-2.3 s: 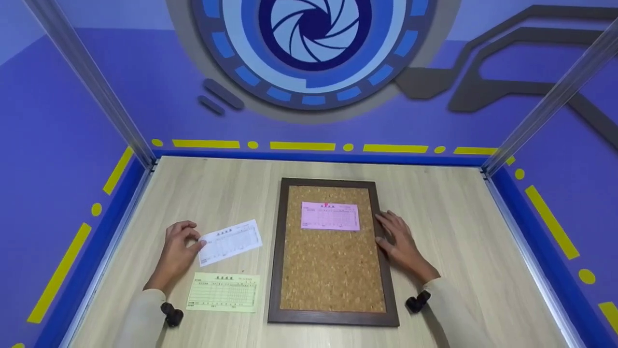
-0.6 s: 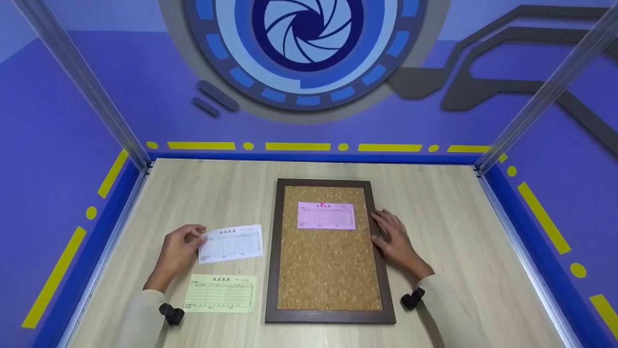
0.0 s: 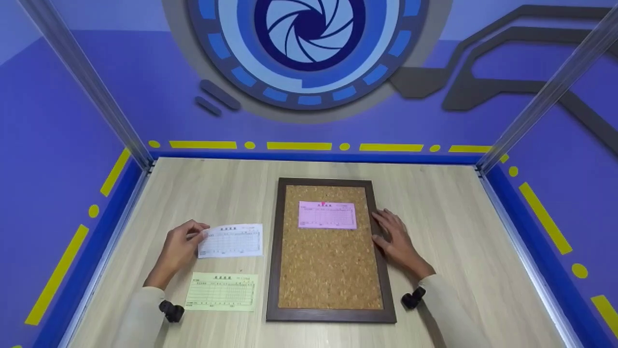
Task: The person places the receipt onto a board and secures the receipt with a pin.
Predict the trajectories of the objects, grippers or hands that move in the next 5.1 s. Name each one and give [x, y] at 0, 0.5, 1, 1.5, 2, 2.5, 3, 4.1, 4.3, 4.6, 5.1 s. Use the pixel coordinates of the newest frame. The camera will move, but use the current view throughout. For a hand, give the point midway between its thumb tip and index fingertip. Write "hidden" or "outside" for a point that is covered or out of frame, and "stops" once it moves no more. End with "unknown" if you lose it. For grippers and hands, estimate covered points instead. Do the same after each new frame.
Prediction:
white paper receipt: [230, 241] [231, 238] [234, 235] [234, 228] [234, 225] [232, 227] [230, 227] [241, 225] [244, 225] [248, 225] [255, 226]
left hand: [209, 237] [212, 232] [213, 228] [215, 226] [215, 225] [213, 226] [209, 224] [220, 222] [223, 222] [227, 221] [235, 221]

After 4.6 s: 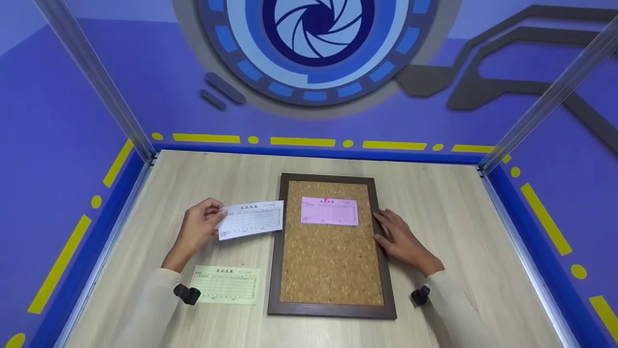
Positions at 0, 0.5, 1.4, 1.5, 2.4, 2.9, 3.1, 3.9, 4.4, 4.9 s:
white paper receipt: [251, 219] [258, 220] [268, 222] [269, 222] [278, 221] [284, 221] [289, 221] [315, 221] [322, 221] [326, 220]
left hand: [230, 214] [238, 215] [248, 216] [250, 216] [258, 214] [264, 214] [270, 213] [294, 213] [301, 213] [302, 211]

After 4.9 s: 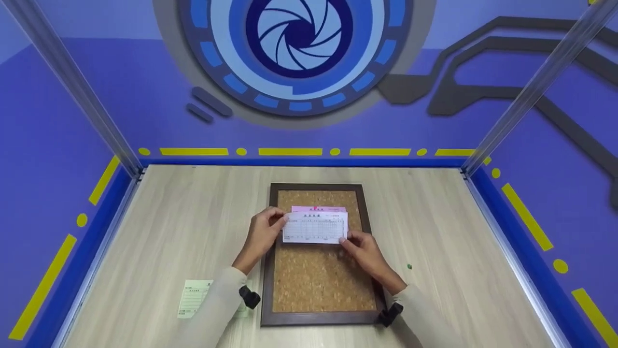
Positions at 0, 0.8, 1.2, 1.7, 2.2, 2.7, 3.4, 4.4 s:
white paper receipt: [316, 227] [320, 233] [322, 238] [322, 242] [322, 245] stops
left hand: [292, 220] [295, 226] [295, 231] [295, 234] [295, 236] stops
right hand: [343, 244] [349, 250] [351, 254] [352, 260] stops

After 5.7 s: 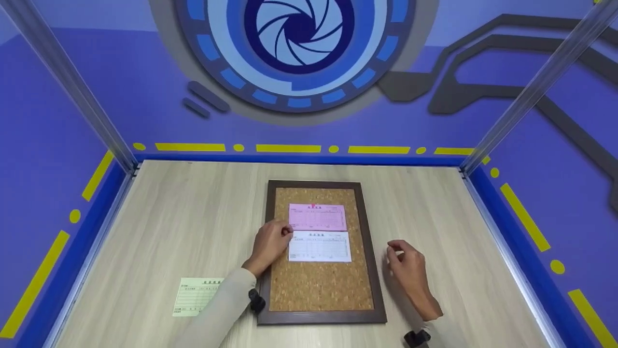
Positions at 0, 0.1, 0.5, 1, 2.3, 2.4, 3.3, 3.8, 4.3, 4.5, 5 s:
right hand: [392, 250] [395, 249] [400, 251] [405, 254] [406, 256] [405, 257] [403, 263] [408, 265] stops

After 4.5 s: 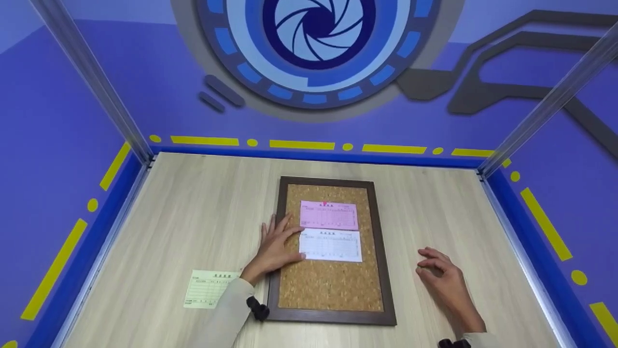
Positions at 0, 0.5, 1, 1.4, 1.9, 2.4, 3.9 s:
small green push pin: hidden hidden [420, 263] [410, 259] [401, 253] [395, 248] [373, 237]
right hand: [420, 270] [420, 269] [423, 266] [415, 260] [407, 254] [399, 251] [375, 241]

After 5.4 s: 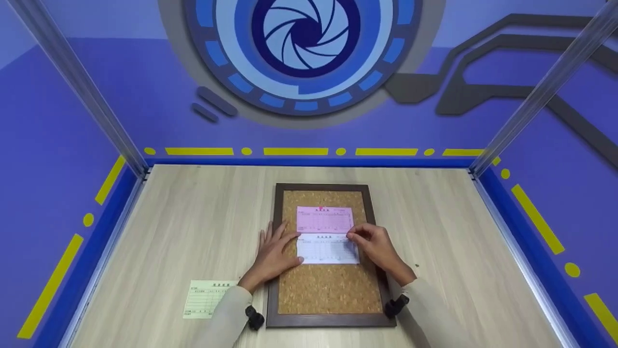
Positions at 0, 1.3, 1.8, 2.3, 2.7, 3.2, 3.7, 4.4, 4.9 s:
small green push pin: [348, 236] [332, 238] [330, 238] [329, 237] stops
right hand: [351, 238] [335, 241] [334, 241] stops

